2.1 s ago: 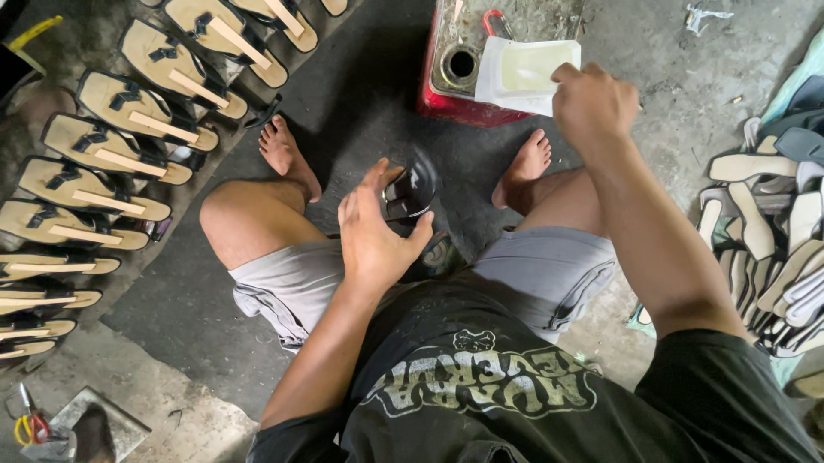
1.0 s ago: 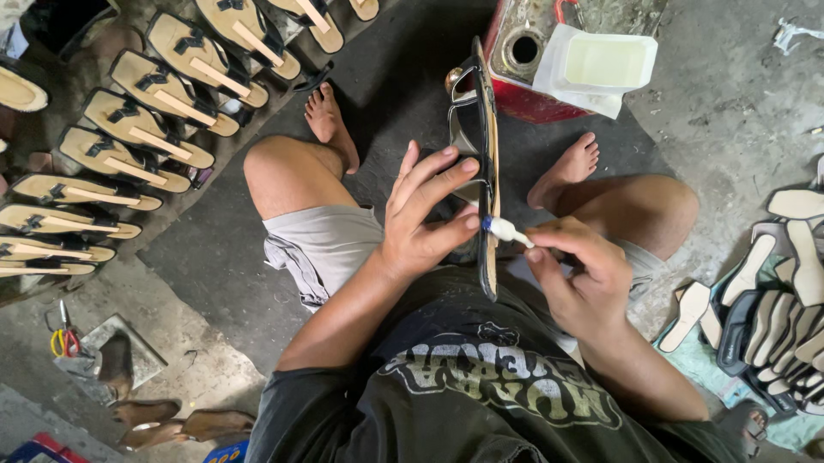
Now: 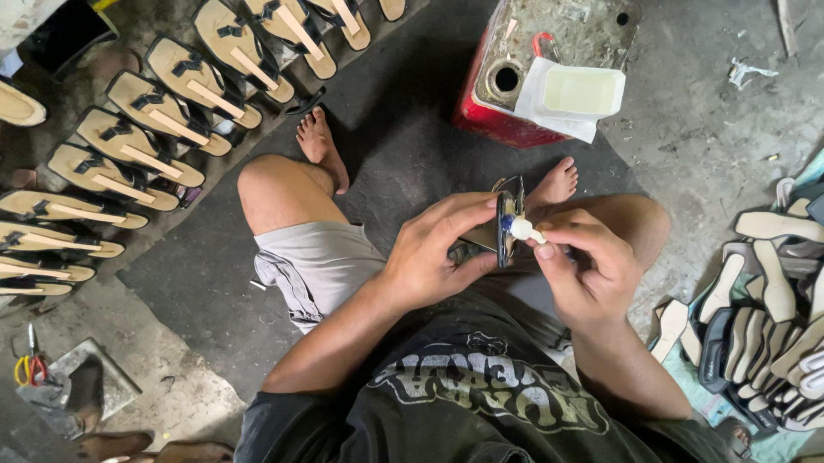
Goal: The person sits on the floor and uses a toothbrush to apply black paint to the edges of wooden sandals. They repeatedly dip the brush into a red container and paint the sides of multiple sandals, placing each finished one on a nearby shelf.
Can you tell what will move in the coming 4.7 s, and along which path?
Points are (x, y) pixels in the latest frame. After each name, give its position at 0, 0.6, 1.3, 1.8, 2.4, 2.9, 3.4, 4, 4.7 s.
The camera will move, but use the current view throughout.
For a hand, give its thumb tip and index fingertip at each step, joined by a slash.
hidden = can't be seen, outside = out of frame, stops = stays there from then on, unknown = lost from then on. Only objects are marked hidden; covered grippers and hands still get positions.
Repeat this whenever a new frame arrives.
white and blue toothbrush: (537, 237) (566, 182) (556, 203) (549, 218) (519, 239) (562, 163) (557, 199) (558, 175) (539, 214)
black strap sandal with tan sole: (507, 221) (509, 231) (494, 236) (486, 234) (476, 209) (492, 240) (512, 139) (525, 180) (525, 153)
left hand: (498, 259)/(495, 204) (485, 256)/(499, 189) (476, 244)/(495, 176) (473, 238)/(491, 171) (455, 220)/(463, 153) (456, 218)/(480, 166) (461, 192)/(435, 131) (493, 239)/(430, 145) (500, 256)/(478, 185)
right hand: (540, 245)/(547, 233) (570, 197)/(576, 187) (559, 204)/(570, 197) (555, 213)/(569, 208) (525, 232)/(534, 230) (566, 180)/(570, 170) (556, 189)/(539, 183) (572, 166)/(536, 151) (565, 163)/(534, 153)

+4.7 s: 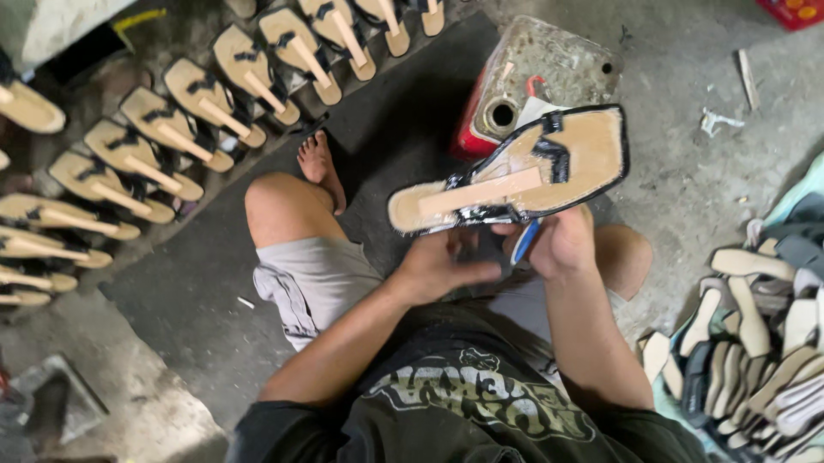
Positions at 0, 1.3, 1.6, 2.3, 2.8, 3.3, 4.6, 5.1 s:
white and blue toothbrush: (528, 234) (520, 194) (520, 192) (517, 179) (531, 174) (542, 217) (582, 130) (590, 153)
black strap sandal with tan sole: (515, 177) hidden (73, 33) (92, 56) stops
black strap sandal with tan sole: hidden outside outside outside (476, 25) (512, 136) (428, 217) (432, 210)
right hand: (551, 187)/(523, 178) (486, 197)/(506, 192) (488, 195)/(507, 191) (481, 193)/(492, 182) (507, 173)/(508, 172) (495, 233)/(520, 219) (582, 143)/(588, 133) (596, 163)/(596, 153)

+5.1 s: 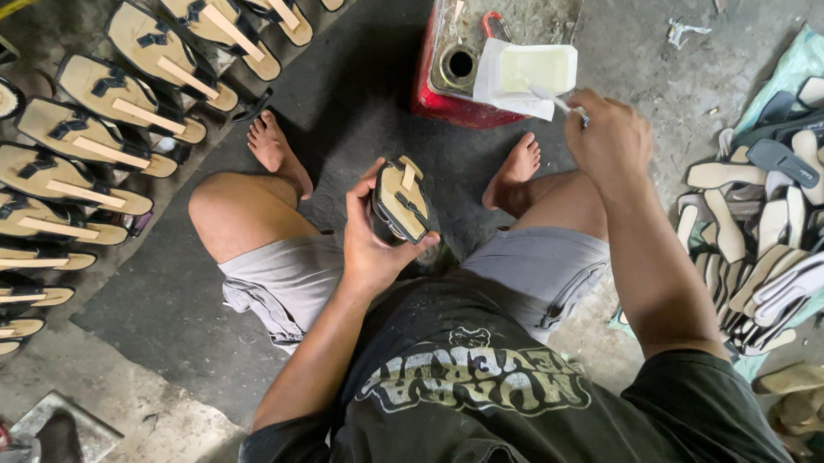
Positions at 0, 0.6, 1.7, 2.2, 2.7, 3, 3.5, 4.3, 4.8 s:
white and blue toothbrush: (566, 108) (475, 219) (478, 237) (553, 93) (567, 122) (491, 215) (478, 228) (486, 258) (488, 255)
black strap sandal with tan sole: (403, 202) (436, 224) (443, 229) (410, 220) (406, 212) (435, 217) (445, 220) (438, 221) (450, 237)
left hand: (437, 239)/(380, 182) (469, 293)/(416, 231) (471, 305)/(419, 256) (451, 266)/(384, 195) (447, 257)/(379, 192) (466, 285)/(411, 225) (473, 291)/(431, 238) (462, 272)/(412, 203) (473, 298)/(423, 200)
right hand: (573, 118)/(572, 106) (489, 229)/(486, 215) (489, 243)/(493, 230) (561, 106)/(561, 93) (573, 123)/(572, 113) (506, 224)/(502, 210) (489, 236)/(487, 226) (490, 263)/(494, 251) (491, 258)/(498, 246)

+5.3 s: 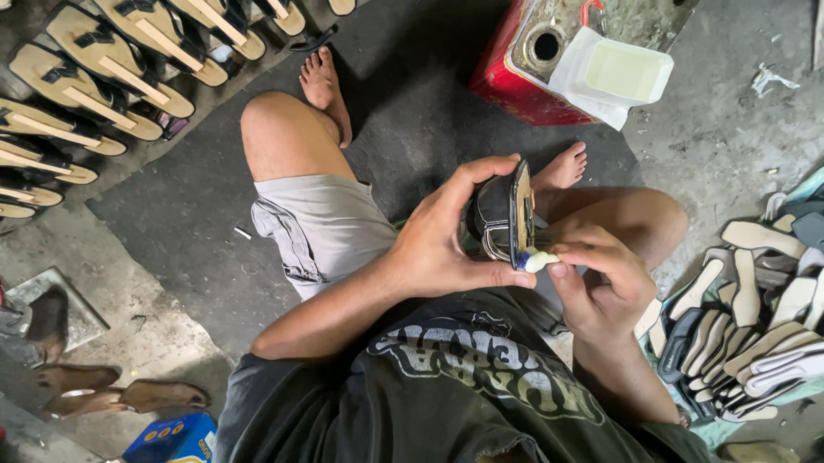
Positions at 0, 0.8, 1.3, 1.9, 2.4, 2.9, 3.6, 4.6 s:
white and blue toothbrush: (550, 258) (592, 201) (579, 216) (572, 224) (572, 220) (567, 224) (574, 225) (567, 259)
black strap sandal with tan sole: (515, 219) (541, 226) (537, 221) (520, 235) (515, 232) (521, 230) (524, 236) (495, 164)
left hand: (523, 282)/(506, 165) (525, 255)/(539, 173) (524, 236)/(540, 164) (495, 206)/(529, 156) (488, 196)/(526, 153) (492, 195)/(534, 152) (491, 201)/(547, 156) (413, 119)/(490, 117)
right hand: (553, 261)/(565, 250) (590, 207)/(605, 204) (579, 213)/(596, 212) (578, 218)/(592, 214) (581, 215)/(594, 216) (575, 219)/(589, 217) (584, 222)/(596, 219) (530, 267)/(528, 241)

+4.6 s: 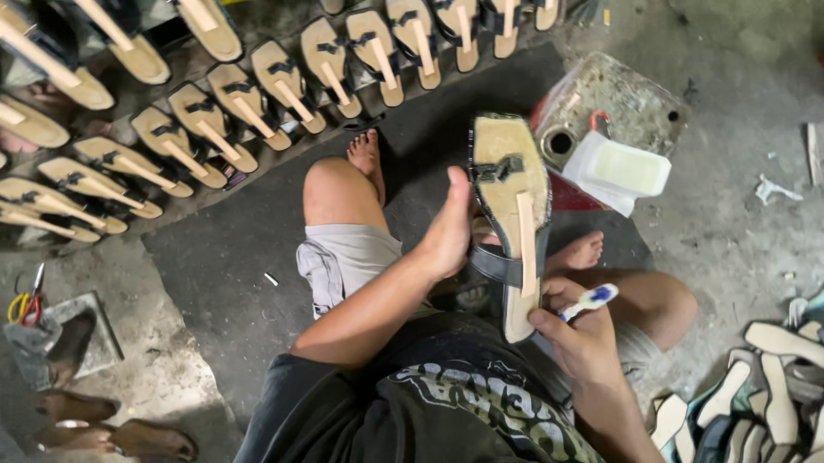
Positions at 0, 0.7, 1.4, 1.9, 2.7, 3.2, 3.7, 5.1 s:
white and blue toothbrush: (573, 310) (550, 274) (658, 195) (574, 232) (557, 252) (537, 279) (540, 279) (542, 321)
black strap sandal with tan sole: (511, 219) (505, 195) (487, 208) (539, 232) (539, 202) (513, 195) (486, 174) (503, 192)
left hand: (445, 174)/(509, 180) (476, 198)/(510, 189) (457, 205)/(498, 228) (503, 234)/(534, 252) (503, 224)/(540, 225) (481, 216)/(512, 191) (466, 213)/(509, 203) (483, 194)/(520, 200)
right hand: (538, 315)/(537, 291) (535, 275)/(546, 258) (659, 205)/(661, 196) (587, 243)/(591, 232) (565, 256)/(571, 252) (550, 274)/(554, 270) (555, 278)/(558, 271) (523, 292)/(553, 285)

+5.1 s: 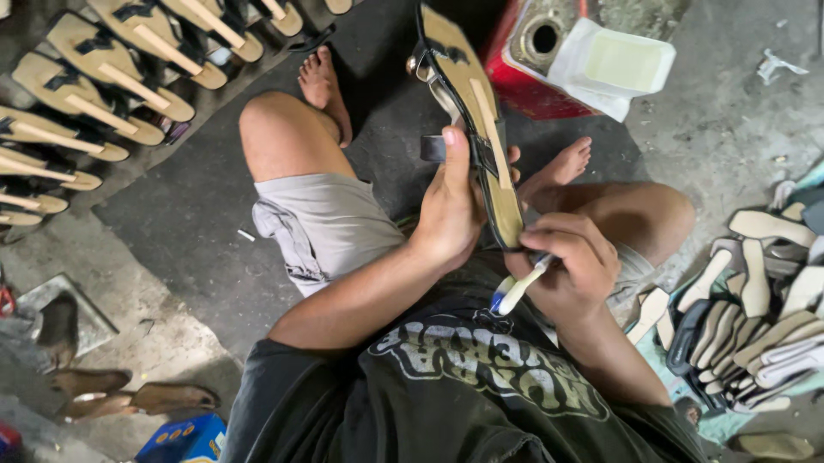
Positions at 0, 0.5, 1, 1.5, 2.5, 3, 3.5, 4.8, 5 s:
white and blue toothbrush: (530, 277) (617, 199) (643, 79) (587, 175) (540, 230) (548, 224) (605, 165) (585, 199) (585, 200)
black strap sandal with tan sole: (474, 126) (524, 167) (486, 162) (501, 151) (506, 151) (518, 165) (553, 212) (535, 213) (535, 214)
left hand: (448, 133)/(498, 131) (514, 200)/(507, 122) (503, 200)/(468, 118) (503, 189)/(474, 185) (498, 192)/(500, 169) (513, 204)/(508, 149) (533, 246)/(555, 179) (523, 215)/(553, 137) (521, 213)/(551, 136)
right hand: (508, 244)/(540, 235) (578, 195)/(593, 188) (657, 92)/(651, 78) (598, 191)/(601, 174) (543, 240)/(553, 231) (552, 232)/(560, 221) (605, 184)/(616, 168) (591, 198)/(603, 195) (590, 197)/(603, 193)

